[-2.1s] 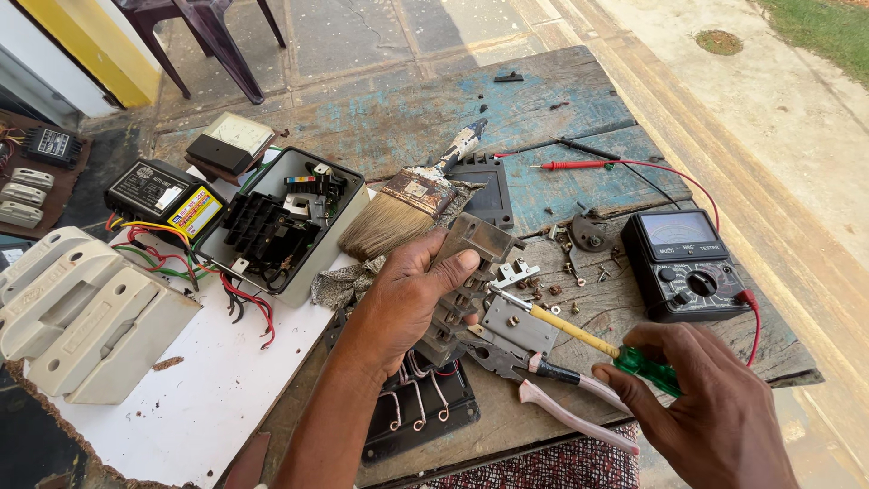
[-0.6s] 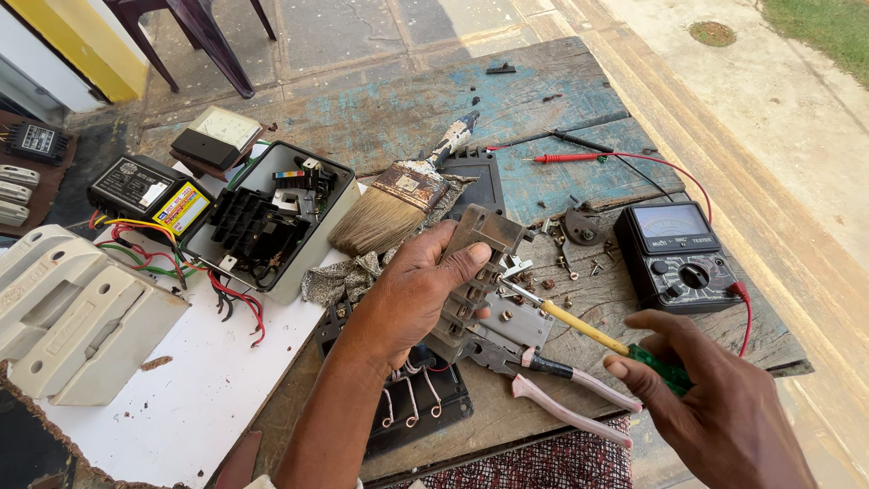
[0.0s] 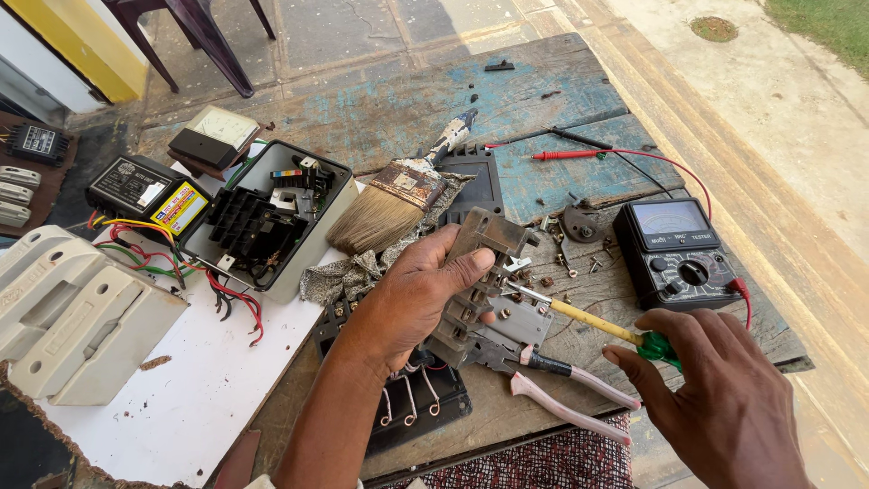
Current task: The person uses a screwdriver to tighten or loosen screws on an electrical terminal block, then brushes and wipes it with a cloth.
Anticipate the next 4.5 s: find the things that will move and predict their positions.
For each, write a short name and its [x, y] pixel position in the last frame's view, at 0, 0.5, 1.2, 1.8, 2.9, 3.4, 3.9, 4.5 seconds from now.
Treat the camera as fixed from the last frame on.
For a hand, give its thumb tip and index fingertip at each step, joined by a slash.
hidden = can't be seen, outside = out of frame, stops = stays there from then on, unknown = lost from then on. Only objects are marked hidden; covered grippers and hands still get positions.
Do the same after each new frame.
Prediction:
dark grey plastic terminal block: [474, 287] [481, 293] [492, 302] [503, 304] [508, 302] [508, 304] [503, 298] [495, 287]
screwdriver with green handle and yellow shaft: [611, 329] [616, 326] [601, 318] [564, 293] [588, 293] [580, 294] [576, 292] [605, 287]
left hand: [491, 251]/[504, 246] [502, 272]/[511, 254] [509, 272]/[516, 272] [510, 272]/[528, 267] [519, 276]/[532, 262] [521, 275]/[534, 262] [512, 266]/[525, 259] [500, 260]/[509, 248]
right hand: [617, 359]/[646, 326] [608, 339]/[622, 328] [577, 324]/[574, 307] [535, 295]/[537, 299] [540, 296]/[542, 300] [543, 294]/[547, 308] [547, 295]/[541, 297] [594, 292]/[600, 281]

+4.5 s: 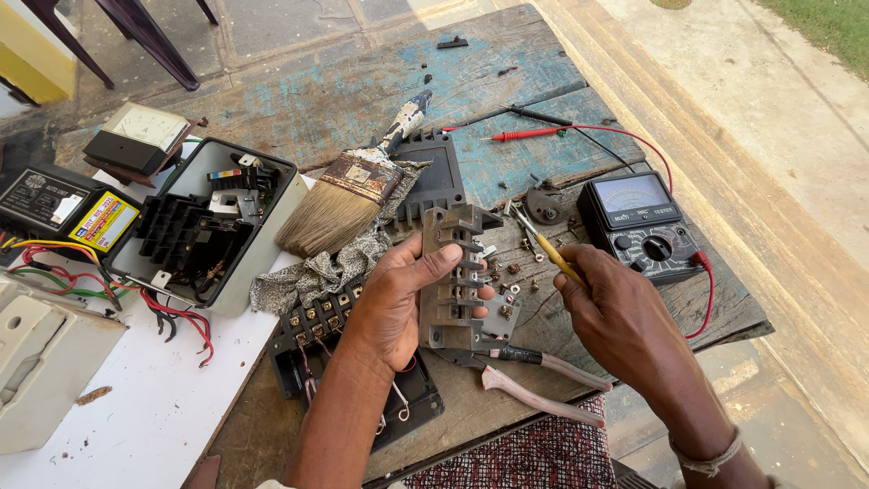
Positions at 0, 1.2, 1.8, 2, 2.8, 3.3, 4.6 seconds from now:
dark grey plastic terminal block: [454, 278] [472, 270] [474, 279] [474, 281] [225, 301] [170, 349] [175, 381]
screwdriver with green handle and yellow shaft: [566, 269] [551, 285] [552, 288] [551, 292] [598, 354] stops
wide worn paintbrush: [358, 175] [358, 175] [358, 175] [358, 175] [358, 175] [342, 181] [353, 153]
left hand: [455, 251]/[466, 237] [492, 251]/[486, 233] [466, 269]/[489, 236] [459, 270]/[492, 230] [148, 317]/[209, 252] [68, 353]/[158, 294] [72, 375]/[161, 315]
right hand: [555, 275]/[561, 263] [540, 288]/[539, 274] [537, 290]/[522, 280] [531, 298]/[516, 281] [452, 280]/[460, 270] [325, 197]/[380, 171] [360, 141]/[374, 156]

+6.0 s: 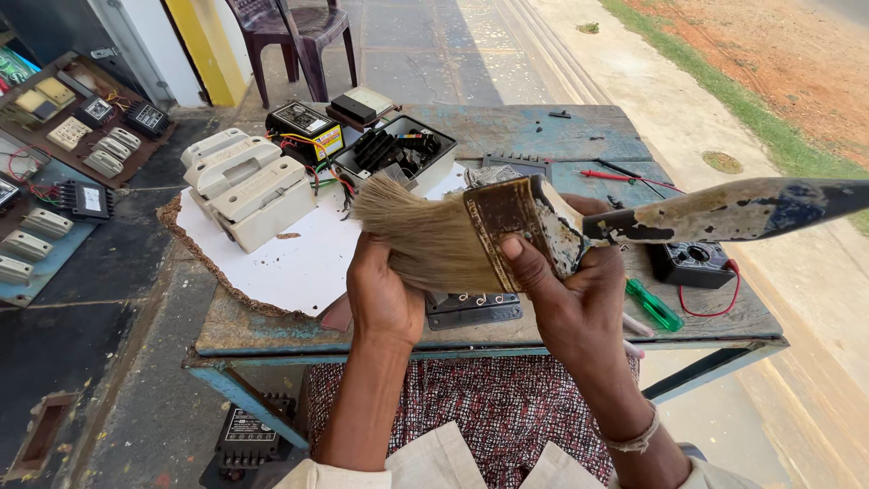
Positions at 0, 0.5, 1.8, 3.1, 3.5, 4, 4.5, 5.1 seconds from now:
dark grey plastic terminal block: hidden [386, 220] [412, 290] [372, 242] [368, 248] [325, 223] [341, 246] [363, 291]
wide worn paintbrush: [523, 234] [539, 276] [531, 237] [532, 252] [549, 253] [494, 285] [571, 257] [514, 270]
left hand: [375, 218]/[396, 196] [357, 224]/[392, 197] [385, 234]/[424, 240] [318, 202]/[376, 194] [311, 202]/[374, 202] [269, 215]/[328, 198] [257, 233]/[327, 216] [320, 236]/[363, 223]
right hand: [531, 242]/[558, 203] [534, 264]/[564, 221] [554, 243]/[601, 191] [522, 268]/[555, 222] [529, 274]/[557, 232] [510, 291]/[543, 251] [541, 277]/[576, 237] [514, 270]/[551, 228]

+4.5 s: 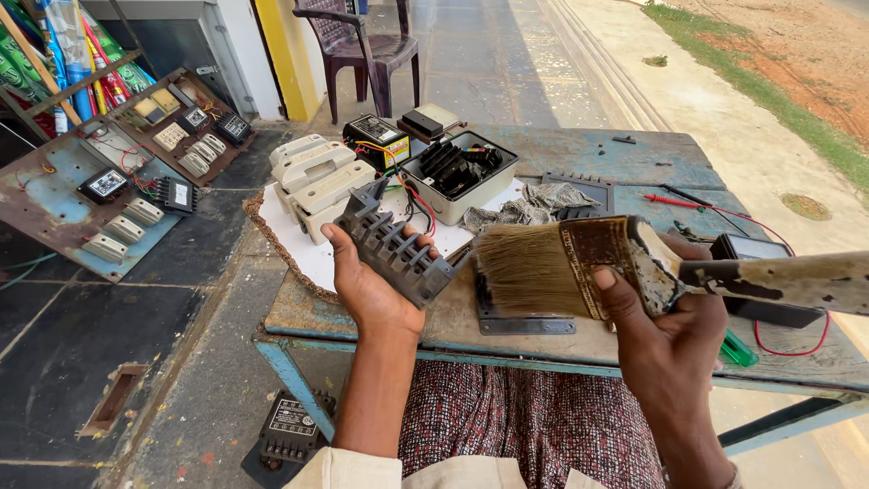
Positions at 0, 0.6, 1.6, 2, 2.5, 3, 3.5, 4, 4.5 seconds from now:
dark grey plastic terminal block: [395, 251] [414, 291] [433, 291] [452, 316] [461, 312] [466, 310] [451, 312] [444, 314] [439, 304]
wide worn paintbrush: [611, 266] [555, 276] [559, 242] [574, 257] [582, 261] [573, 266] [561, 261] [545, 270] [579, 276]
left hand: [326, 234]/[384, 224] [381, 239]/[417, 231] [396, 248]/[428, 241] [446, 263]/[449, 240] [423, 267]/[449, 274] [420, 254]/[448, 242] [408, 252]/[447, 246] [407, 252]/[440, 233] [397, 247]/[437, 224]
right hand: [582, 282]/[616, 248] [555, 274]/[592, 238] [557, 255]/[588, 228] [567, 274]/[588, 248] [581, 260]/[594, 254] [569, 266]/[587, 258] [559, 263]/[590, 230] [542, 278]/[583, 242] [553, 291]/[592, 250]

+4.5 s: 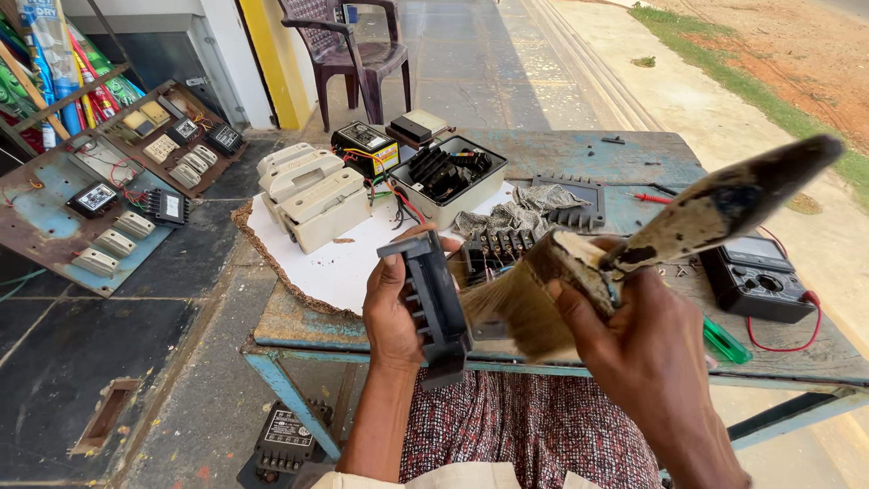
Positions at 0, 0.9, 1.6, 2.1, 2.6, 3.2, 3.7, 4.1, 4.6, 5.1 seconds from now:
dark grey plastic terminal block: [434, 307] [436, 302] [436, 301] [438, 274] [425, 285] [447, 332] [441, 381] [452, 330] [466, 313] [468, 287]
wide worn paintbrush: [576, 276] [563, 280] [622, 275] [533, 332] [636, 290] [587, 250] [532, 299] [589, 265] [634, 295] [676, 263]
left hand: [391, 250]/[432, 226] [399, 247]/[445, 232] [391, 244]/[444, 244] [393, 235]/[440, 225] [380, 232]/[430, 213] [405, 258]/[451, 241] [419, 270]/[453, 263] [428, 267]/[460, 256] [471, 292]/[474, 266] [484, 296]/[454, 213]
right hand: [550, 292]/[588, 249] [575, 274]/[612, 242] [577, 268]/[621, 221] [560, 327]/[584, 279] [581, 302]/[621, 254] [586, 273]/[625, 242] [543, 290]/[578, 250] [567, 289]/[617, 260] [585, 306]/[640, 278] [664, 281]/[721, 248]

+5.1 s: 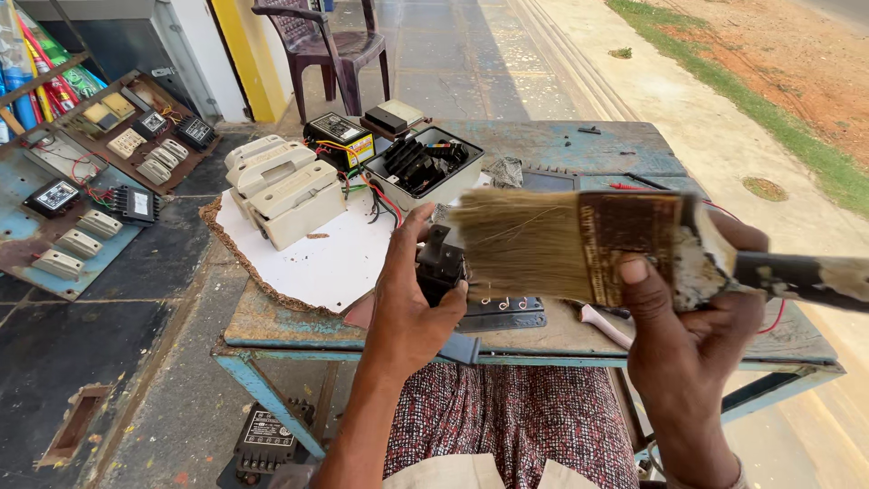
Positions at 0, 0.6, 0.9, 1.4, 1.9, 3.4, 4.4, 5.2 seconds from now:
dark grey plastic terminal block: [443, 278] [467, 260] [461, 250] [458, 254] [444, 272] [451, 272] [451, 288] [412, 264]
wide worn paintbrush: [645, 250] [667, 224] [623, 249] [665, 264] [662, 288] [626, 287] [610, 287] [534, 328]
left hand: [459, 288]/[426, 204] [455, 298]/[432, 198] [442, 284]/[430, 189] [472, 280]/[430, 216] [448, 237]/[421, 227] [396, 217]/[443, 228] [406, 237]/[464, 240] [358, 234]/[414, 226]
right hand: [632, 269]/[688, 234] [634, 228]/[681, 188] [586, 258]/[627, 207] [661, 271]/[701, 237] [647, 308]/[698, 278] [597, 305]/[642, 273] [576, 308]/[629, 260] [557, 358]/[582, 310]

